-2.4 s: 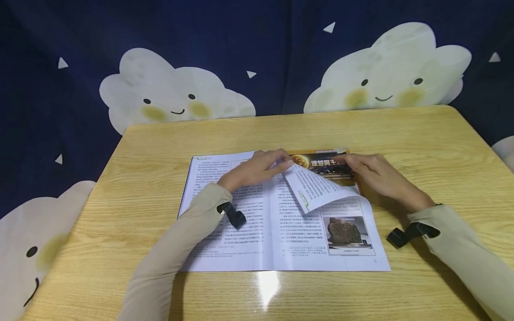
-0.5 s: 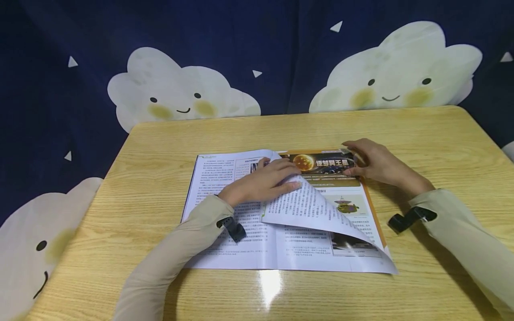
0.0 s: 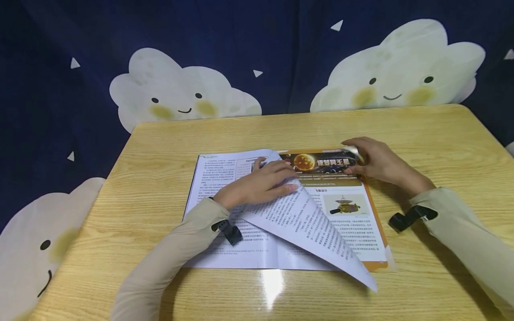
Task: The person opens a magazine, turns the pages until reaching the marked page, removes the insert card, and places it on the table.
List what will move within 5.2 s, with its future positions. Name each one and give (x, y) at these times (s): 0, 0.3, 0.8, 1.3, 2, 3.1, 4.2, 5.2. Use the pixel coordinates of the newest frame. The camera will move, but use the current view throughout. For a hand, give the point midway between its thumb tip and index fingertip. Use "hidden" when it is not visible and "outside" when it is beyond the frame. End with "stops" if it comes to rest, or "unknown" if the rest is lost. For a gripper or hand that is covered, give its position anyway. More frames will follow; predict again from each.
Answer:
left hand: (298, 182) (295, 183) (290, 182) (285, 182) (278, 188) (281, 188) stops

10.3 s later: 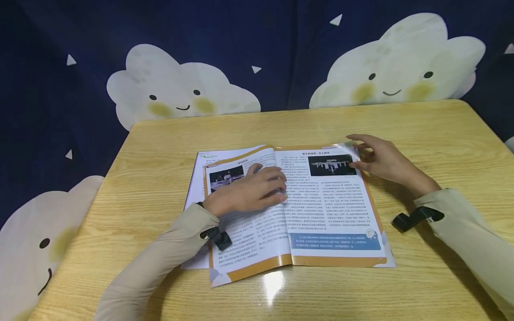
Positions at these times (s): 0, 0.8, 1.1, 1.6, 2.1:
left hand: (286, 196) (279, 199) (282, 194) (292, 174) (301, 155)

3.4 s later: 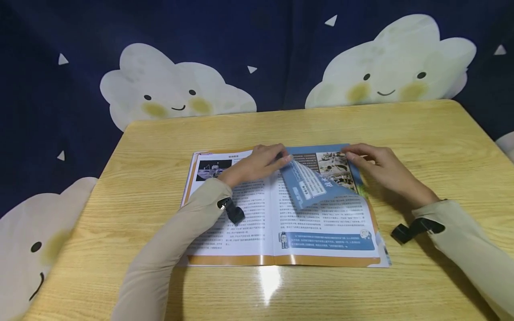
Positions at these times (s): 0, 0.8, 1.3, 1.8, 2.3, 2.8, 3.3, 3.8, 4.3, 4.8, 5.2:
red card with a bear face: hidden (297, 208) (297, 208) (297, 208) (297, 208) (297, 208) (291, 210) (291, 212) (291, 209) (294, 198) (298, 198)
left hand: (292, 158) (293, 187) (284, 189) (276, 187) (269, 191) (266, 188) (263, 189) stops
right hand: (346, 153) (338, 155) (327, 163) (324, 173) (316, 178) (312, 182) (308, 185) (308, 188) (308, 181) (311, 168) (314, 167)

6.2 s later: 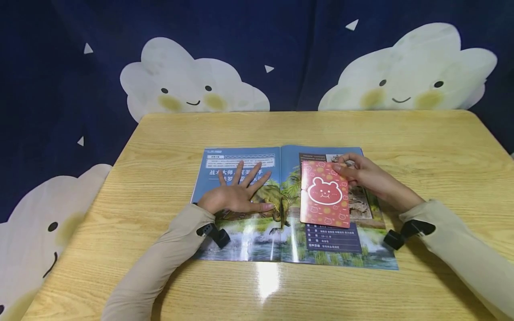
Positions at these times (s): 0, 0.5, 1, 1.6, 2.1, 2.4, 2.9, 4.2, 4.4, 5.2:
red card with a bear face: (325, 193) (333, 192) (336, 192) (338, 191) (346, 189) (358, 182) (361, 184) (378, 190) (386, 190) (410, 194)
right hand: (337, 166) (344, 165) (347, 165) (351, 164) (356, 162) (367, 156) (368, 156) (374, 156) (383, 156) (410, 162)

